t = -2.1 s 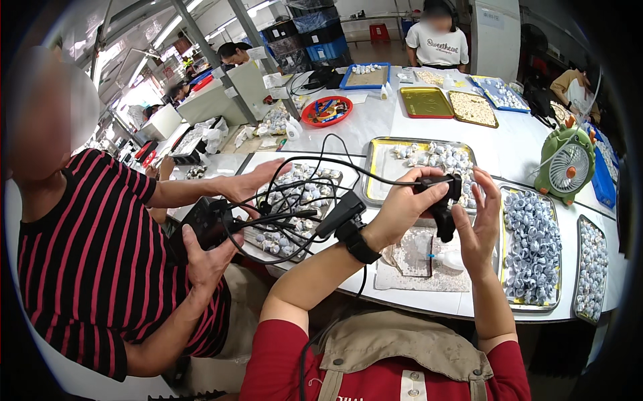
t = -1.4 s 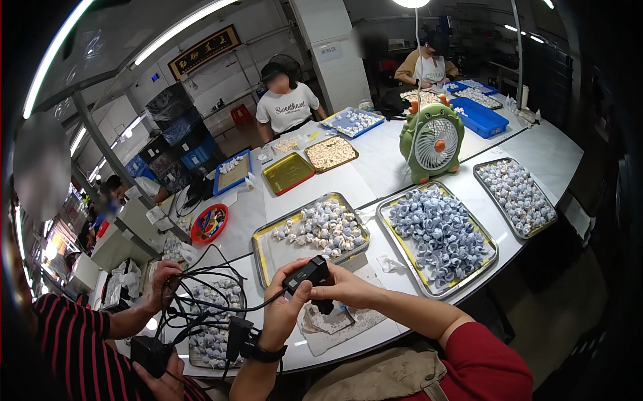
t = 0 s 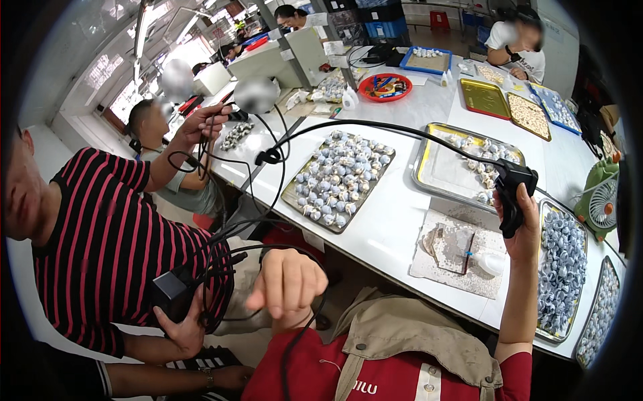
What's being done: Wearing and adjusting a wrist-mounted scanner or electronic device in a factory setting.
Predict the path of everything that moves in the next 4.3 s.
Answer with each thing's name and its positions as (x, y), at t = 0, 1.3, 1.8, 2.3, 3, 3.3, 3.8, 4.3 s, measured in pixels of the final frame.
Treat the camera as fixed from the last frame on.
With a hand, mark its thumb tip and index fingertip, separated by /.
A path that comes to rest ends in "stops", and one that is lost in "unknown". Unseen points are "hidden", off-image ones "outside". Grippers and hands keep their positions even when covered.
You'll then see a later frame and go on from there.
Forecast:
black wrist scanner with strap and cable: (513, 190) (457, 203) (480, 206) (475, 192) (473, 159) (460, 151) (457, 147) (433, 173)
left hand: (256, 311)/(285, 315) (422, 235)/(437, 213) (459, 231)/(473, 172) (467, 219)/(465, 198) (481, 228)/(482, 222) (471, 224)/(470, 212) (472, 217)/(455, 167) (446, 182)/(436, 160)
right hand: (524, 186)/(510, 176) (466, 199)/(448, 188) (493, 204)/(484, 174) (483, 190)/(478, 169) (479, 153)/(476, 144) (463, 142)/(461, 135) (454, 146)/(461, 130) (459, 182)/(463, 138)

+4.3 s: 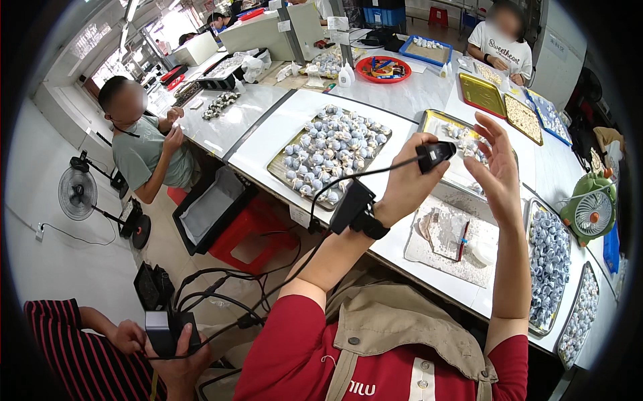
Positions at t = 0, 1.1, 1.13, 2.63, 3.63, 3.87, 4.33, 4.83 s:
black wrist scanner with strap and cable: (435, 155) (441, 135) (441, 137) (418, 124) (433, 152) (439, 154) (449, 172) (461, 207)
left hand: (449, 165)/(437, 143) (433, 107)/(449, 118) (433, 109)/(449, 119) (402, 107)/(420, 102) (410, 134)/(448, 124) (417, 135)/(454, 130) (457, 166)/(455, 155) (460, 184)/(475, 193)
right hand: (466, 167)/(471, 123) (414, 247)/(400, 233) (416, 247)/(401, 235) (382, 260)/(401, 192) (406, 265)/(415, 228) (400, 253)/(392, 228) (415, 249)/(411, 231) (471, 246)/(480, 218)

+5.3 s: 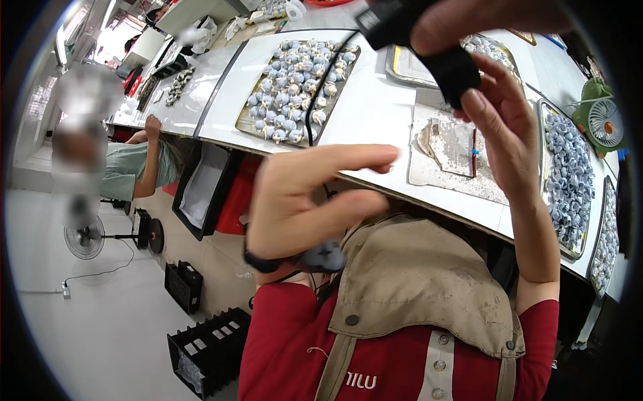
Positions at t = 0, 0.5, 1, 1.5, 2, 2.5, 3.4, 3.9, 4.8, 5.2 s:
black wrist scanner with strap and cable: (422, 38) hidden hidden hidden hidden hidden hidden hidden (596, 186) (590, 197)
left hand: (364, 192)/(364, 125) (416, 144)/(413, 129) (306, 20)/(312, 12) (339, 35)/(343, 30) (378, 29)/(386, 29) (398, 36)/(408, 33) (408, 34)/(419, 32) (417, 45)/(426, 42) (564, 143)/(566, 126) (573, 204)/(574, 183)
right hand: (468, 96)/(457, 58) (347, 101)/(328, 55) (617, 226)/(620, 203) (381, 184)/(355, 167) (373, 182)/(359, 158) (381, 198)/(372, 187) (393, 182)/(412, 130) (369, 199)/(346, 184) (531, 253)/(554, 240) (557, 247)/(562, 231)

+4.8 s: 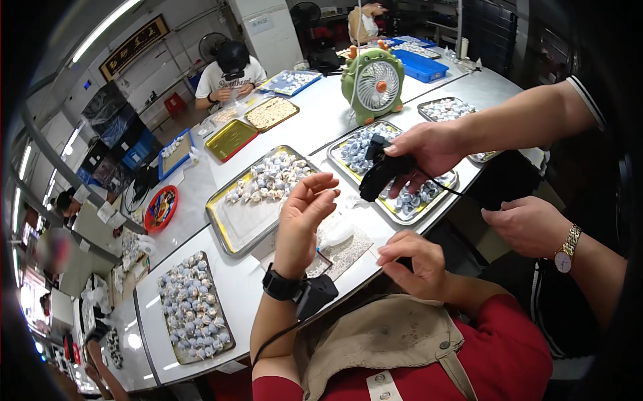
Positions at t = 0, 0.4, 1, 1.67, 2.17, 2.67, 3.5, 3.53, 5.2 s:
black wrist scanner with strap and cable: (382, 168) (388, 178) (396, 181) (427, 169) (398, 144) (430, 182) (423, 189) (422, 190) (434, 203)
left hand: (330, 192)/(327, 173) (384, 199)/(378, 182) (385, 215)/(383, 193) (403, 206)/(392, 201) (396, 226)/(397, 208) (428, 239)/(428, 228) (365, 231)/(355, 213) (375, 231)/(367, 211) (290, 391)/outside
right hand: (386, 265)/(382, 246) (415, 223)/(407, 211) (365, 241)/(345, 223) (445, 217)/(434, 205) (401, 238)/(396, 227) (333, 152)/(334, 108) (312, 145)/(304, 138) (308, 150)/(302, 142) (351, 195)/(341, 190)

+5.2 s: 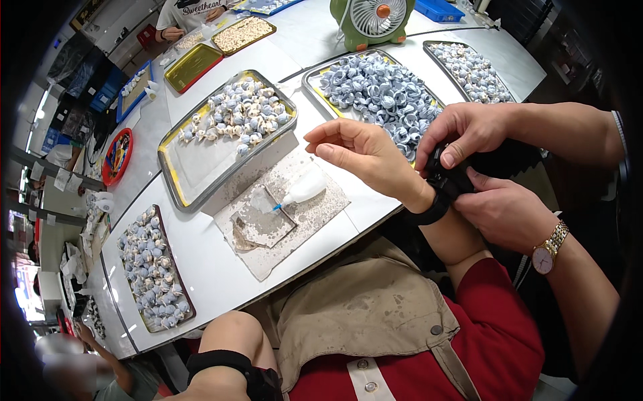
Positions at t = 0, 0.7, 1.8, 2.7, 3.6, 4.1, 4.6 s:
black wrist scanner with strap and cable: (444, 184) (427, 189) (435, 202) (431, 208) (430, 206) (427, 200) (427, 197)
right hand: (321, 150)/(308, 140) (305, 188)/(297, 179) (314, 186)/(301, 182) (312, 192)/(299, 190) (303, 197)/(288, 195) (296, 216)/(284, 213) (279, 214)/(282, 211)

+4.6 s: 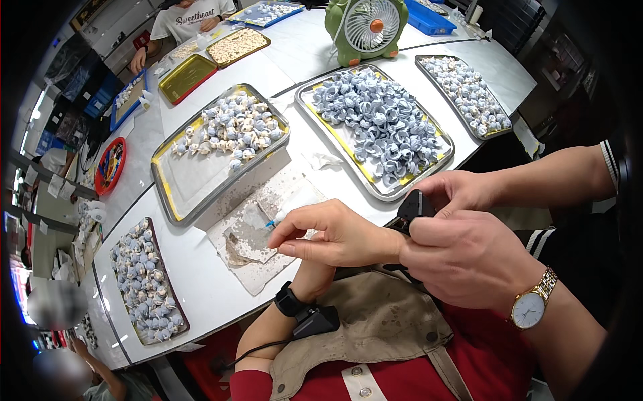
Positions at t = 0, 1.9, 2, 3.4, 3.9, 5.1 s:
black wrist scanner with strap and cable: (413, 211) (417, 239) (417, 239) hidden (404, 256) (441, 231)
left hand: (343, 237)/(346, 222) (282, 144)/(284, 130) (284, 143)/(287, 130) (304, 135)/(309, 125) (298, 130)/(301, 117) (347, 200)/(349, 165)
right hand: (271, 230)/(273, 228) (313, 274)/(288, 235) (314, 271)/(288, 234) (351, 280)/(296, 258) (336, 266)/(297, 253) (455, 236)/(413, 223)

